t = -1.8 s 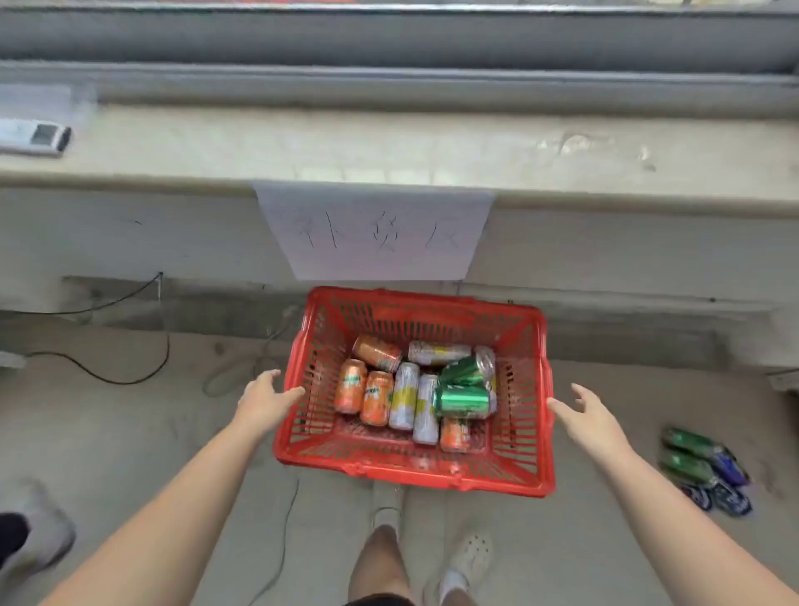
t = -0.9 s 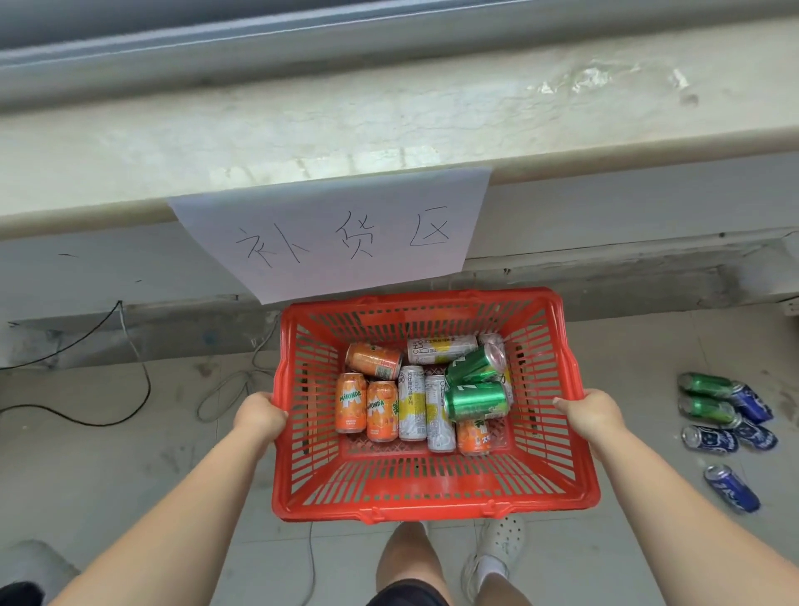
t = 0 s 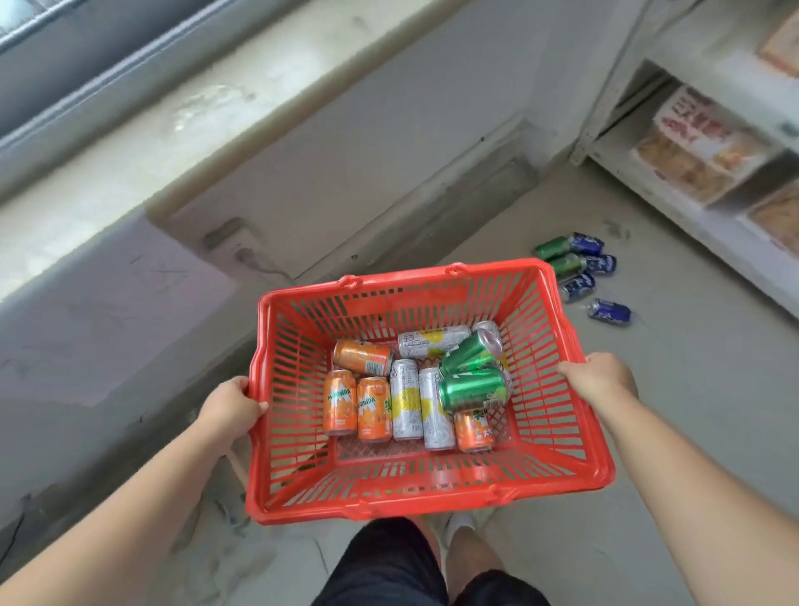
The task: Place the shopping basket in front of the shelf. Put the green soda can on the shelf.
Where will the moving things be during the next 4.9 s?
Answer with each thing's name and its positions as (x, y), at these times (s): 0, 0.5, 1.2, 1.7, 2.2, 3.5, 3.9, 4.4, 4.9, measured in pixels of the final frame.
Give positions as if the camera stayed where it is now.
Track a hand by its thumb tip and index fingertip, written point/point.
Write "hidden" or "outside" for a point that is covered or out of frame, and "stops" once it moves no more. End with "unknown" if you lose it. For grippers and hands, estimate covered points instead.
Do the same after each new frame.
red shopping basket: (422, 391) (625, 369) outside outside outside outside stops
green soda can: (472, 354) (670, 367) outside outside outside outside (794, 361) (788, 341) (760, 339)
green soda can: (474, 389) (652, 400) outside outside (791, 374) (792, 373) (775, 371) (779, 372) (794, 369)
silver and yellow soda can: (406, 399) (576, 368) (794, 365) (797, 348) (749, 341) stops
silver and yellow soda can: (437, 409) (610, 393) outside outside (772, 354) (779, 357) stops
orange soda can: (341, 402) (510, 333) (732, 316) (745, 310) (709, 313) (699, 318) stops
orange soda can: (375, 409) (541, 357) (760, 344) (770, 331) (729, 329) (727, 336) stops
left hand: (265, 405)/(264, 394) (462, 294)/(462, 288) (727, 262)/(715, 253) (754, 272)/(749, 269) (713, 281)/(713, 277) (788, 306)/outside outside (778, 342)/(790, 333) (746, 344)/(754, 326)
right hand: (555, 365)/(567, 377) (776, 431)/(780, 451) outside outside outside outside (775, 382)/(787, 367) (767, 386)/(785, 377) (779, 373)/outside

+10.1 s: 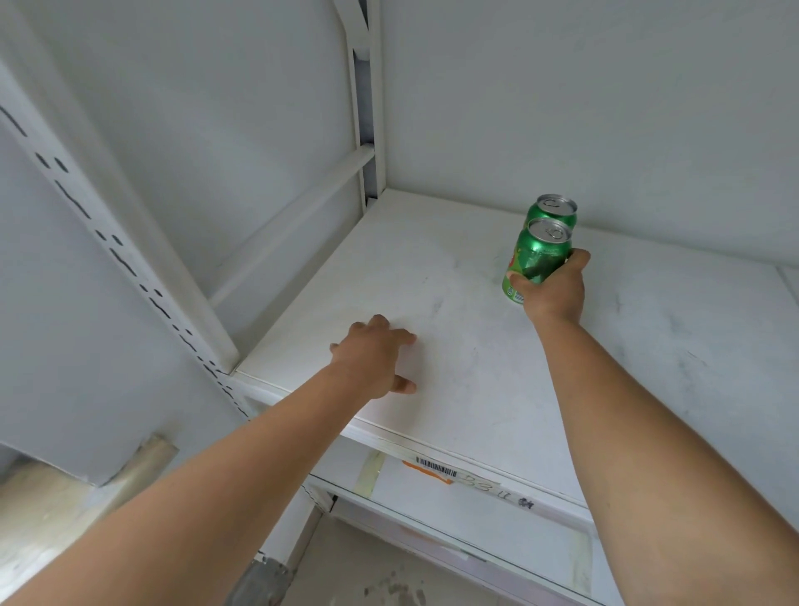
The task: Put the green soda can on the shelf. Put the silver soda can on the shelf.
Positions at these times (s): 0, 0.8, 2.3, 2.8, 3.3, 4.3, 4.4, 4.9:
left hand: (410, 387)/(411, 332) (457, 441)/(458, 412) outside outside outside outside outside outside
right hand: (512, 275)/(557, 259) (575, 481)/(585, 448) outside outside outside outside outside outside

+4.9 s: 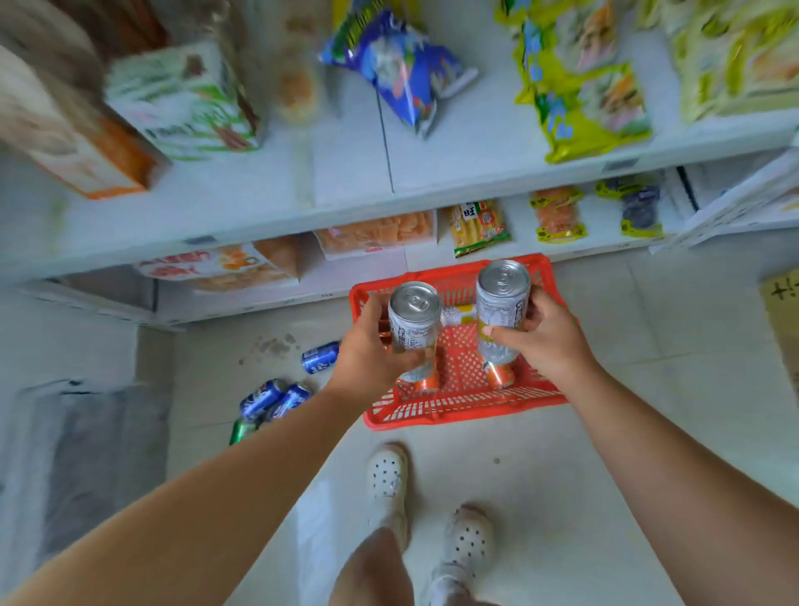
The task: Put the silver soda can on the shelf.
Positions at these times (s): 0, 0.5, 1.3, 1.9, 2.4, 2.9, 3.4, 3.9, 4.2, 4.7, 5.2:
silver and yellow soda can: (415, 331) (298, 194) hidden hidden hidden hidden hidden hidden hidden hidden hidden
silver and yellow soda can: (502, 311) (579, 181) hidden hidden hidden outside outside hidden outside outside outside
left hand: (427, 354)/(404, 305) (372, 276)/(291, 148) unknown
right hand: (480, 331)/(498, 293) (535, 223)/(565, 134) unknown

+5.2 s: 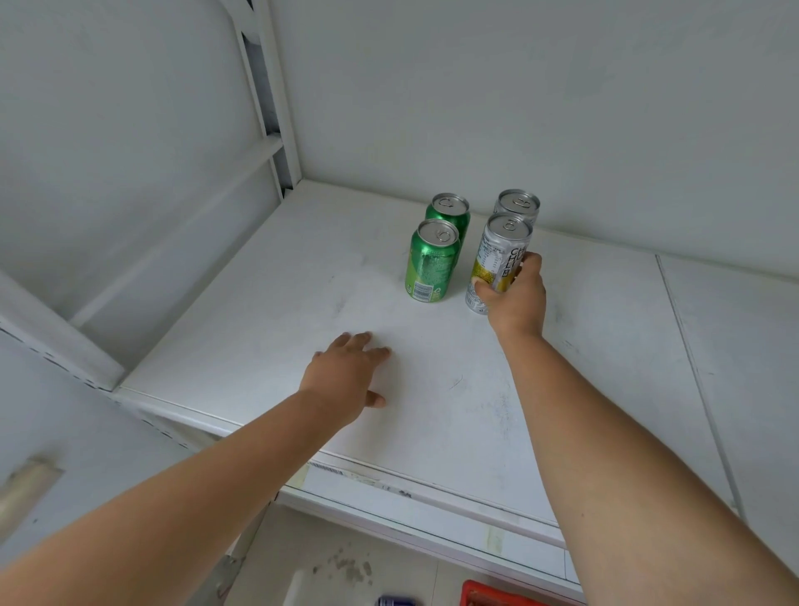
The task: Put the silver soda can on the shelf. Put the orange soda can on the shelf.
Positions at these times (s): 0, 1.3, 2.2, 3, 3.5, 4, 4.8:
left hand: (379, 393)/(388, 340) outside outside outside outside outside outside
right hand: (475, 281)/(510, 265) outside outside outside outside outside outside

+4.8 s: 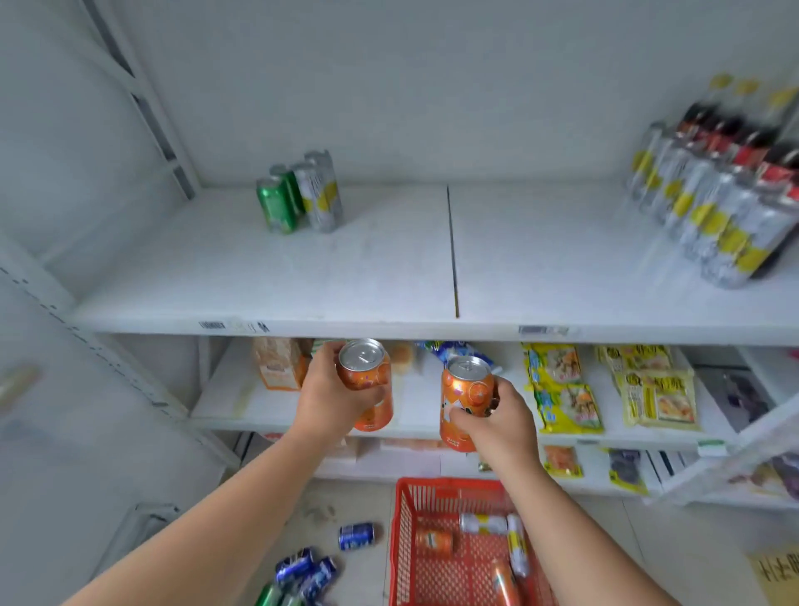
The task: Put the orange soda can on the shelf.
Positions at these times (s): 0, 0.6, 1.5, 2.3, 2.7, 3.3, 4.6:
orange soda can: (367, 384) (308, 242) (335, 226) (359, 183) (350, 175) stops
orange soda can: (466, 402) (387, 256) (383, 246) (387, 248) (390, 251) (373, 236) (365, 208)
left hand: (388, 388)/(354, 349) (340, 268)/(313, 237) (359, 263)/(338, 246) (376, 212)/(355, 202) (375, 235)/(357, 214) (286, 290)/(293, 262) (281, 299)/(290, 270)
right hand: (447, 408)/(472, 384) (377, 281)/(409, 253) (375, 269)/(406, 247) (374, 272)/(403, 247) (374, 272)/(405, 249) (362, 256)/(380, 227) (357, 242)/(385, 226)

